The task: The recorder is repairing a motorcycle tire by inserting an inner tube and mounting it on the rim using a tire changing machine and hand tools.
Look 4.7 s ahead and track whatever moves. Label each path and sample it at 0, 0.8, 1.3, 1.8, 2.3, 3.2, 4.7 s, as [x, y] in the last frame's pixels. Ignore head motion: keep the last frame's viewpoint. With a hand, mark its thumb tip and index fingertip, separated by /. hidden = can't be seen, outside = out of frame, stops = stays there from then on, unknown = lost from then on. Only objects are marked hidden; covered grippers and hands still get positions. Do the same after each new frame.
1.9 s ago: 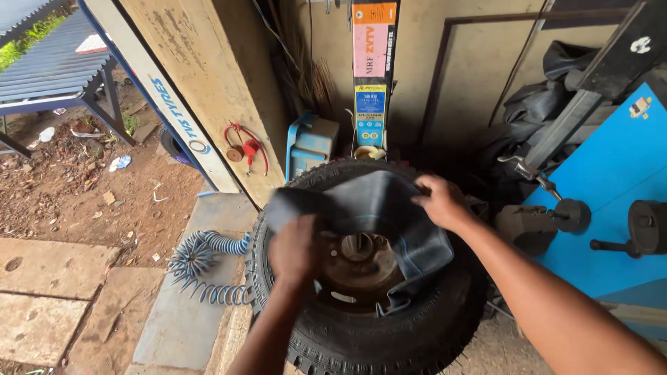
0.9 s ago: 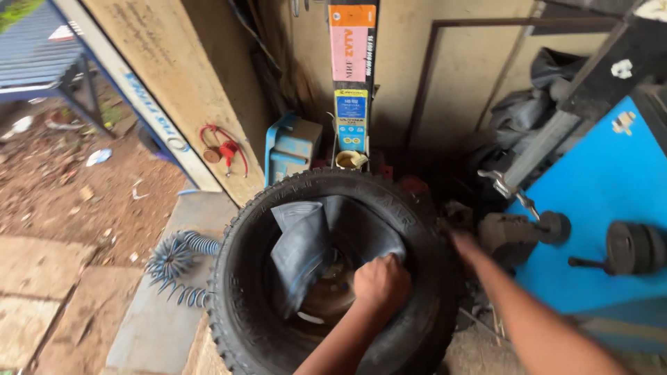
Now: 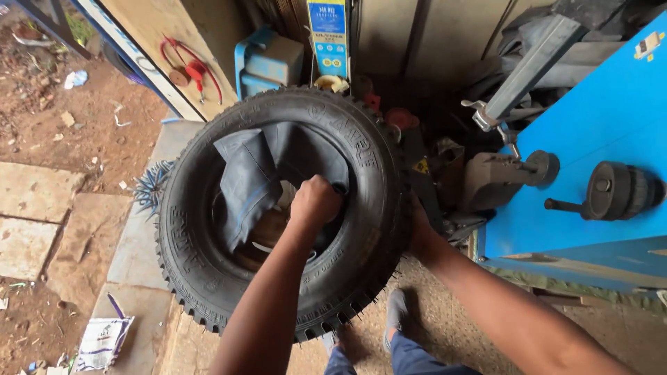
grey rubber inner tube: [273, 167] [277, 174] [276, 180] [276, 183] [273, 178] [281, 181] [269, 205]
black treaded tire: [285, 214] [286, 218] [290, 221] [289, 224] [289, 217] [298, 216] [300, 226]
left hand: [333, 192]/[323, 192] [330, 237]/[324, 239] [318, 250]/[329, 243] [332, 244]/[332, 246] [334, 251]/[318, 263] [320, 183]/[321, 195] [322, 161]/[373, 165]
right hand: [414, 193]/[384, 201] [405, 194]/[383, 201] [404, 198]/[383, 206] [406, 203]/[384, 211] [406, 199]/[386, 206] [412, 204]/[390, 215] [392, 118]/[380, 126]

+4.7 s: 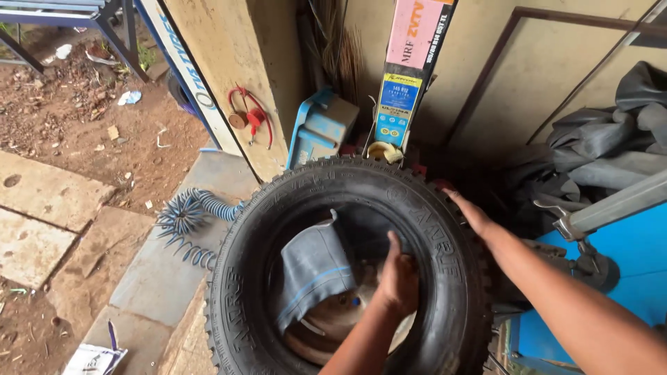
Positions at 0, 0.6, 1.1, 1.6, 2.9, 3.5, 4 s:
grey rubber inner tube: [323, 260] [327, 238] [324, 238] [320, 228] [329, 235] [352, 230] [339, 228]
black treaded tire: [349, 286] [351, 274] [361, 277] [359, 274] [367, 275] [358, 276] [356, 278]
left hand: [387, 226]/[434, 236] [354, 257]/[359, 256] [221, 230]/[232, 248] [223, 221]/[239, 233] [229, 225]/[243, 240] [224, 229]/[238, 243] [269, 207]/[276, 208]
right hand: [451, 187]/[434, 190] [446, 191]/[435, 192] [332, 297]/[316, 259] [319, 270]/[312, 260] [275, 270]/[251, 278] [309, 288]/[299, 230] [318, 274]/[327, 227]

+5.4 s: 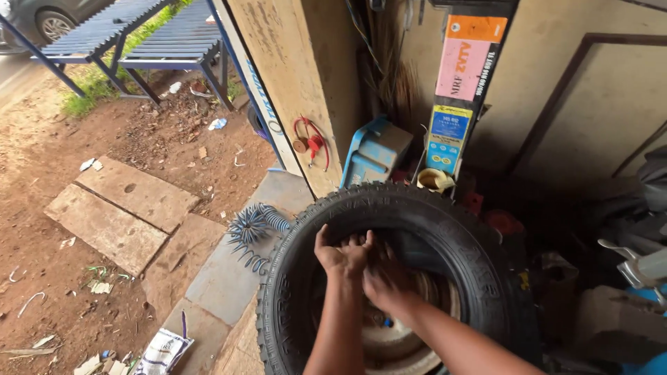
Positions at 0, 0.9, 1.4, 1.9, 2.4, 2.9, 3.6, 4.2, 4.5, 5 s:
grey rubber inner tube: [401, 250] [392, 251] [396, 247] [395, 248] [398, 248] [417, 245] [412, 241] stops
black treaded tire: [398, 302] [395, 301] [393, 294] [387, 296] [381, 298] [382, 298] [379, 296] [375, 296] stops
right hand: [365, 271]/[360, 244] [365, 298]/[363, 278] [345, 296]/[353, 261] [350, 287]/[351, 264] [365, 292]/[377, 256] [367, 243]/[375, 229] [376, 276]/[404, 247] [374, 270]/[403, 244] stops

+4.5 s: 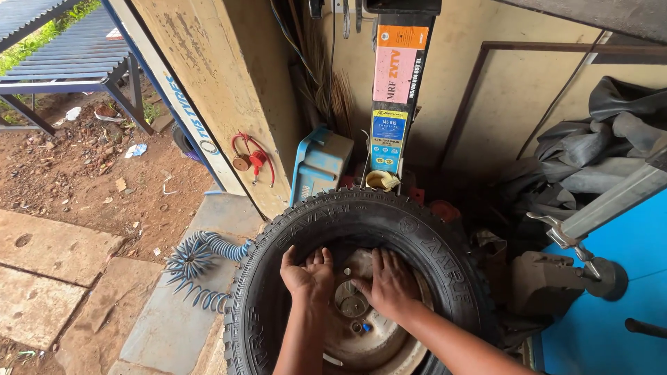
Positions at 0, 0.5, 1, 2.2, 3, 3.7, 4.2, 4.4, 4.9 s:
black treaded tire: [361, 304] [360, 301] [358, 303] [357, 300] [354, 306] [351, 309] [353, 320] [360, 325] [367, 315]
left hand: [291, 247]/[300, 239] [292, 246]/[299, 238] [292, 245]/[300, 238] [291, 246]/[300, 238] [293, 247]/[300, 238] [295, 244]/[302, 237] [303, 254]/[305, 253] [309, 254]/[311, 256] [306, 250]/[312, 247]
right hand: [353, 279]/[378, 247] [356, 278]/[375, 246] [351, 281]/[374, 249] [353, 275]/[376, 241] [354, 253]/[383, 225] [342, 241]/[375, 221] [350, 236]/[382, 222] [355, 244]/[381, 233] [347, 274]/[352, 249]

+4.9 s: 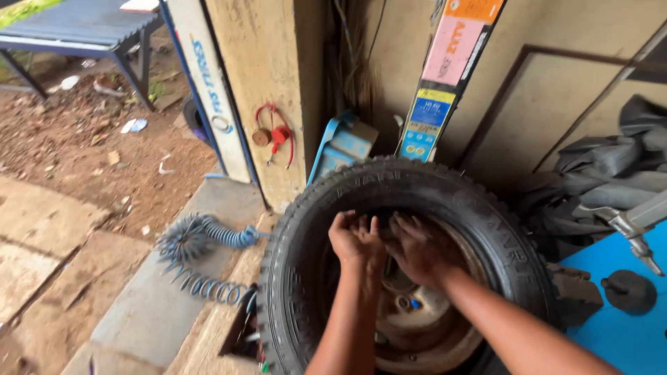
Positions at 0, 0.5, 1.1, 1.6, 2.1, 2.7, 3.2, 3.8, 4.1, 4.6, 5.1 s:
black treaded tire: [409, 286] [401, 275] [409, 261] [396, 264] [393, 265] [400, 266] [399, 268] [398, 267] [400, 269] [402, 266] [389, 276]
left hand: [346, 212]/[352, 211] [339, 210]/[344, 210] [351, 213]/[354, 213] [394, 253]/[368, 234] [402, 252]/[365, 231] [399, 246]/[355, 226] [404, 250]/[359, 229] [390, 241]/[358, 233] [378, 233]/[346, 221] [372, 243]/[349, 227] [367, 240]/[352, 228]
right hand: [387, 244]/[392, 219] [381, 246]/[383, 205] [375, 223]/[373, 201] [368, 221]/[366, 198] [368, 216]/[366, 198] [375, 215]/[369, 205] [373, 215]/[368, 204] [376, 228]/[376, 203] [386, 237]/[377, 212] [378, 241]/[370, 210] [369, 235]/[357, 209]

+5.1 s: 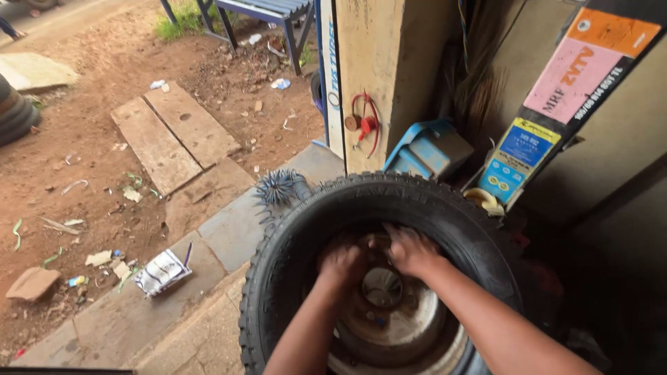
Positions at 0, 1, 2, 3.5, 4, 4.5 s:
black treaded tire: [386, 297] [394, 288] [395, 290] [398, 289] [395, 290] [394, 302]
left hand: [377, 252]/[371, 235] [375, 237]/[373, 234] [371, 234]/[370, 236] [353, 255]/[351, 257] [380, 225]/[376, 230] [382, 226]/[373, 226]
right hand: [386, 250]/[388, 221] [374, 221]/[383, 220] [375, 221]/[385, 213] [371, 216]/[381, 212] [369, 217]/[375, 211] [378, 258]/[386, 231]

